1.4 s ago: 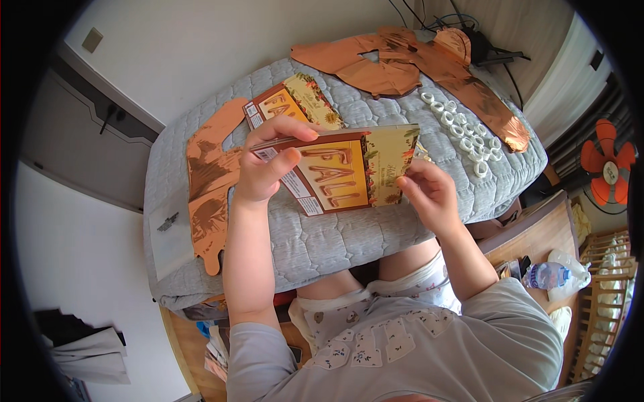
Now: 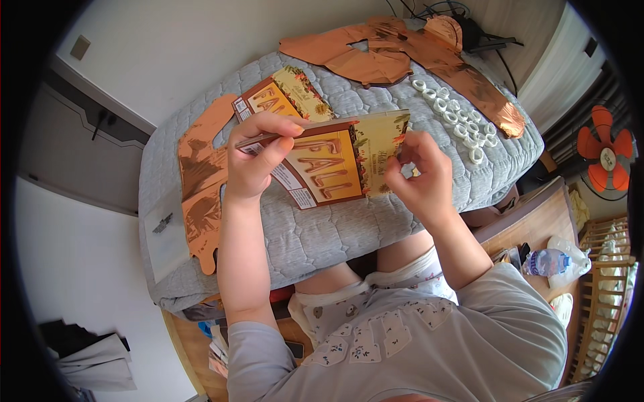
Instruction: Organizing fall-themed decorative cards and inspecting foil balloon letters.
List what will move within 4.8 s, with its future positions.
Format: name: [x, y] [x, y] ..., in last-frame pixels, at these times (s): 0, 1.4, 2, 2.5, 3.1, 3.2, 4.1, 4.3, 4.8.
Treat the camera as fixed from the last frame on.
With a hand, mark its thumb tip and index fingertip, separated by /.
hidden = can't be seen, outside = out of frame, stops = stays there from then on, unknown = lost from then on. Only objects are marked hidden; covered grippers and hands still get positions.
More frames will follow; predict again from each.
FALL printed card: [335, 161] [332, 155] [331, 154] [259, 108] [291, 113] [292, 114] [286, 104] [286, 105] hidden
stack of FALL printed cards: [282, 98] [282, 98] [282, 98] [282, 98] [282, 98] [282, 98] [282, 98] [242, 151] [231, 140]
left hand: [287, 142]/[290, 134] [285, 129]/[288, 117] [284, 129]/[286, 117] [199, 102]/[202, 91] [231, 104]/[242, 96] [233, 103]/[244, 96] [254, 102]/[246, 104] [251, 102]/[255, 102] [249, 103]/[249, 104]
right hand: [392, 161]/[396, 144] [402, 156]/[395, 149] [411, 135]/[407, 128] [425, 135]/[422, 127] [352, 65]/[357, 56] [340, 68]/[346, 63] [301, 86]/[324, 79] [299, 77]/[312, 88] [294, 81]/[303, 85]

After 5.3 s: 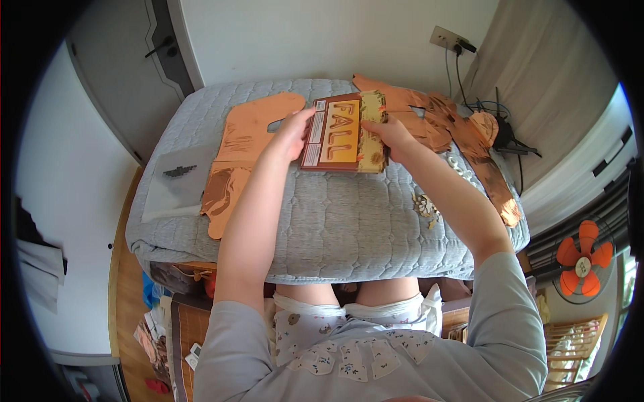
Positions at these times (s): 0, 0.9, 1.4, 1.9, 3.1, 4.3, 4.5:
stack of FALL printed cards: [344, 134] [447, 243] [442, 232] [452, 243] [399, 198] [391, 216] [391, 216]
left hand: [315, 106]/[308, 111] [297, 185]/[290, 147] [288, 189]/[288, 135] [289, 156]/[310, 140] [314, 217]/[296, 183] [318, 212]/[307, 182] [310, 209]/[301, 178]
right hand: [360, 123]/[361, 121] [402, 198]/[399, 156] [422, 197]/[414, 150] [415, 165]/[398, 145] [399, 199]/[396, 169] [377, 211]/[390, 183] [373, 209]/[393, 182]

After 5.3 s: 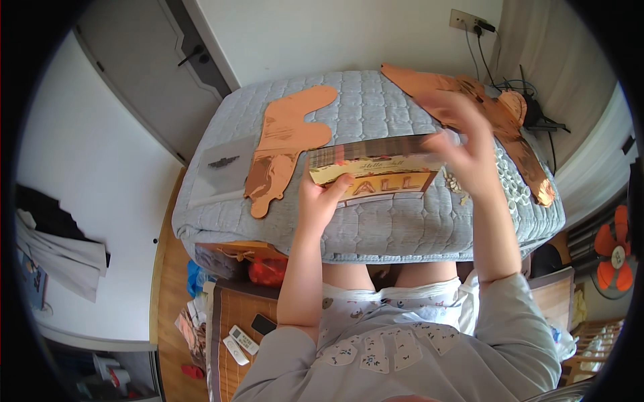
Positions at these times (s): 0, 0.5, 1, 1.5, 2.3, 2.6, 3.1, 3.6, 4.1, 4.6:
left hand: [351, 176]/[337, 156] [332, 174]/[325, 161] [337, 175]/[328, 161] [322, 172]/[318, 156] [338, 175]/[320, 153] [339, 178]/[326, 159] [349, 176]/[337, 160] [352, 174]/[342, 160] [357, 173]/[345, 157] [361, 174]/[349, 161]
right hand: [426, 148]/[424, 97] [450, 151]/[417, 142] [431, 129]/[418, 132] [454, 135]/[430, 125] [418, 156]/[417, 140] [418, 157]/[415, 141] [414, 157]/[413, 144] [417, 153]/[417, 144] [378, 145]/[369, 107] [384, 157]/[382, 138]

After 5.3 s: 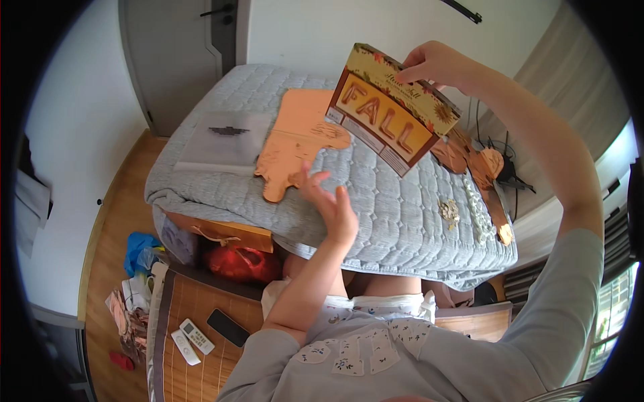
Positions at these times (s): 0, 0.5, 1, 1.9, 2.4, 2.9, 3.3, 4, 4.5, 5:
stack of FALL printed cards: [390, 109] [283, 63] [254, 86] stops
pile of small paper scraps: [449, 212] [449, 212] [449, 212] [449, 212] [449, 212] [442, 209] [437, 207] [447, 206] hidden hidden
left hand: [342, 188]/[324, 173] [357, 186]/[344, 171] [352, 185]/[344, 169] [346, 187]/[344, 171] [329, 173]/[332, 163] [314, 173]/[331, 170] [315, 175]/[333, 174] [358, 202]/[370, 211] [423, 250]/[438, 262] [401, 267]/[418, 263]
right hand: [399, 81]/[406, 80] [302, 41]/[306, 47] [277, 75]/[279, 79] [286, 80]/[298, 81] [447, 195]/[441, 190] [433, 215]/[449, 194] [430, 205]/[439, 200] [440, 200]/[444, 207] [445, 246]/[442, 254] [410, 280]/[416, 280]

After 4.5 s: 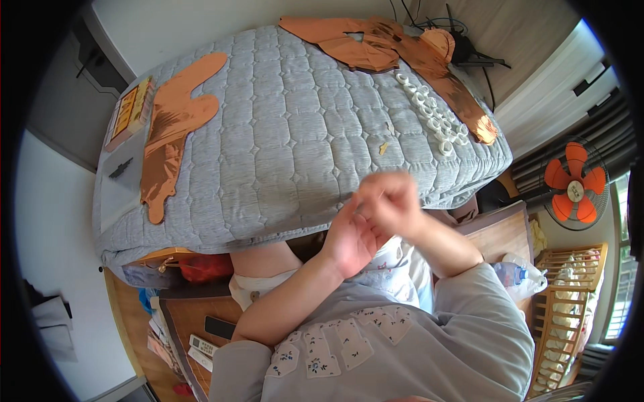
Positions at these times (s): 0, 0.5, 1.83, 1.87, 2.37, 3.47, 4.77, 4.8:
pile of small paper scraps: hidden hidden [353, 239] [352, 240] [352, 235] [341, 240] [247, 291] [246, 291]
left hand: [354, 194]/[387, 199] [341, 219]/[364, 206] [344, 218]/[356, 211] [344, 219]/[356, 211] [340, 210]/[364, 200] [335, 211]/[357, 201] [236, 277]/[237, 270] [234, 278]/[235, 270]
right hand: [365, 189]/[369, 199] [341, 244]/[350, 241] [384, 148]/[385, 131] [384, 148]/[385, 133] [371, 197]/[366, 191] [354, 241]/[349, 230] [293, 222]/[281, 187] [286, 240]/[270, 207]

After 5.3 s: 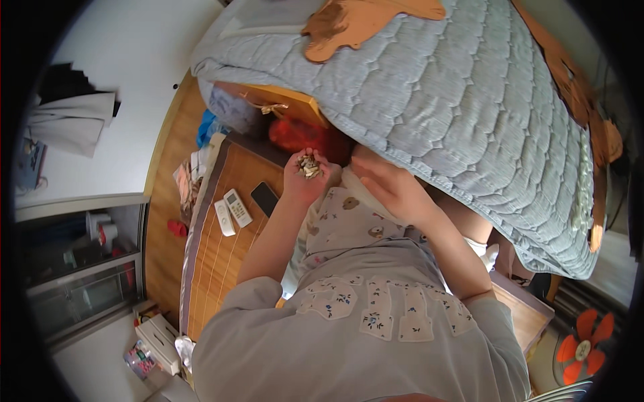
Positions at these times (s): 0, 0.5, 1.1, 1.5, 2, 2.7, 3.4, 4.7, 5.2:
pile of small paper scraps: [309, 166] [296, 155] [297, 150] [297, 146] [300, 145] hidden hidden hidden hidden
red plastic bag: [298, 135] [286, 129] [291, 130] [290, 130] [293, 130] [299, 132] [307, 137] stops
left hand: [301, 152]/[305, 149] [291, 132]/[288, 148] [293, 134]/[299, 133] [289, 136]/[295, 130] [286, 134]/[294, 122] [290, 126]/[290, 126] [282, 136]/[289, 124] [260, 140]/[241, 109] [307, 141]/[305, 110]
right hand: [365, 182]/[357, 163] [315, 148]/[303, 133] [326, 168]/[317, 151] [325, 161]/[318, 150] [325, 161]/[319, 152] [322, 162]/[319, 156] [295, 163]/[289, 145] [357, 245]/[317, 209] [427, 336]/[408, 323]

